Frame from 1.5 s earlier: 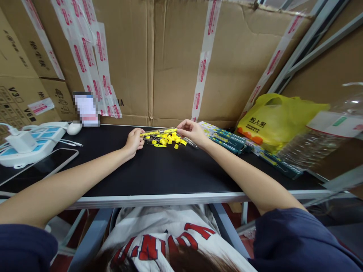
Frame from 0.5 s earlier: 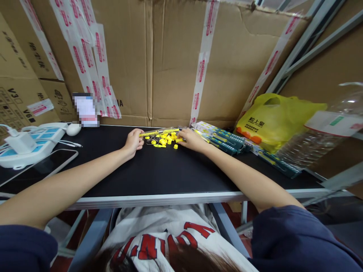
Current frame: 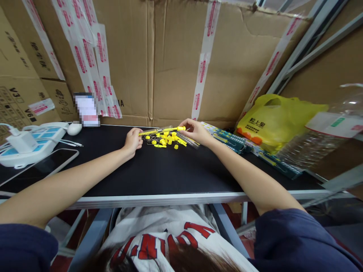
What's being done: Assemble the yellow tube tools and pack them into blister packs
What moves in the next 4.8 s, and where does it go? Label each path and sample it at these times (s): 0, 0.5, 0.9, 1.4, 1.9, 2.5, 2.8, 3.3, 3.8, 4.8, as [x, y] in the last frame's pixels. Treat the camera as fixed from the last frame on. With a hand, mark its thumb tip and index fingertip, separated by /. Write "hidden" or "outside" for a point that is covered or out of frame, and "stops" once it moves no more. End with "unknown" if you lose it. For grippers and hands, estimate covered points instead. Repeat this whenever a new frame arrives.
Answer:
right hand: [179, 132]/[180, 129] [177, 135]/[178, 132] [175, 135]/[181, 129] [175, 137]/[179, 129] [177, 133]/[180, 127] [176, 133]/[179, 130] [175, 136]/[178, 129] [176, 131]/[179, 131] [175, 135]/[179, 128] [178, 124]/[183, 128]

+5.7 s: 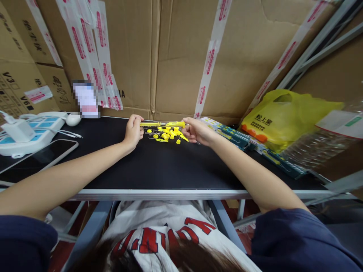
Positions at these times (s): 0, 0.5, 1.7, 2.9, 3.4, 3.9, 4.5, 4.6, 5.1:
small yellow end cap: [178, 141] [178, 141] [178, 141] [178, 141] [178, 141] [179, 142] [180, 134] [180, 133] [181, 124]
left hand: [140, 119]/[141, 121] [141, 120]/[142, 121] [147, 118]/[143, 123] [146, 117]/[141, 120] [149, 118]/[143, 121] [148, 116]/[143, 121] [146, 115]/[142, 121] stops
right hand: [180, 119]/[183, 124] [176, 125]/[183, 128] [174, 134]/[179, 130] [176, 135]/[179, 127] [176, 129]/[181, 124] [177, 144]/[179, 131] [180, 131]/[182, 130] [183, 121]/[185, 121] [179, 127]/[183, 123]

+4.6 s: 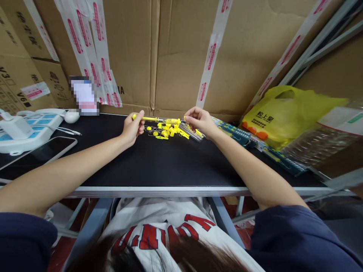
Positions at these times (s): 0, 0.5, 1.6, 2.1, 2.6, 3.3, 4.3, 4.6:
small yellow end cap: [180, 130] [181, 121] [179, 120] [179, 120] [182, 122] stops
right hand: [183, 118]/[186, 118] [179, 124]/[183, 120] [179, 121]/[182, 122] [178, 121]/[182, 122] [177, 127]/[184, 120] [177, 124]/[182, 124] [179, 122]/[183, 127] [180, 120]/[183, 124]

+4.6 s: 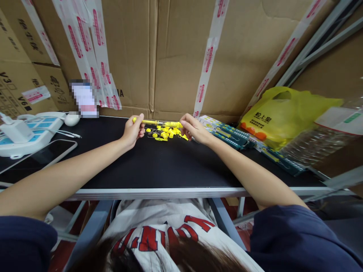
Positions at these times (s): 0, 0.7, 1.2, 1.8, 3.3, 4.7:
left hand: [143, 115]/[140, 120] [144, 114]/[140, 120] [144, 115]/[140, 121] [146, 114]/[141, 117] [147, 116]/[141, 118] [150, 120]/[147, 120]
right hand: [179, 122]/[182, 126] [180, 120]/[182, 130] [179, 121]/[182, 129] [177, 125]/[181, 126] [177, 126]/[183, 122] [179, 124]/[186, 119]

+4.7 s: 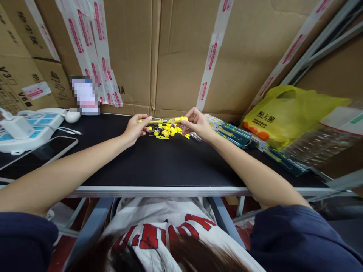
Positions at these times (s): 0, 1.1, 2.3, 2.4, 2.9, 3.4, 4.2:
left hand: [151, 118]/[148, 118] [152, 119]/[146, 108] [153, 116]/[147, 120] [153, 116]/[147, 120] [153, 118]/[148, 120] [151, 121]/[147, 117] [148, 119]/[146, 120]

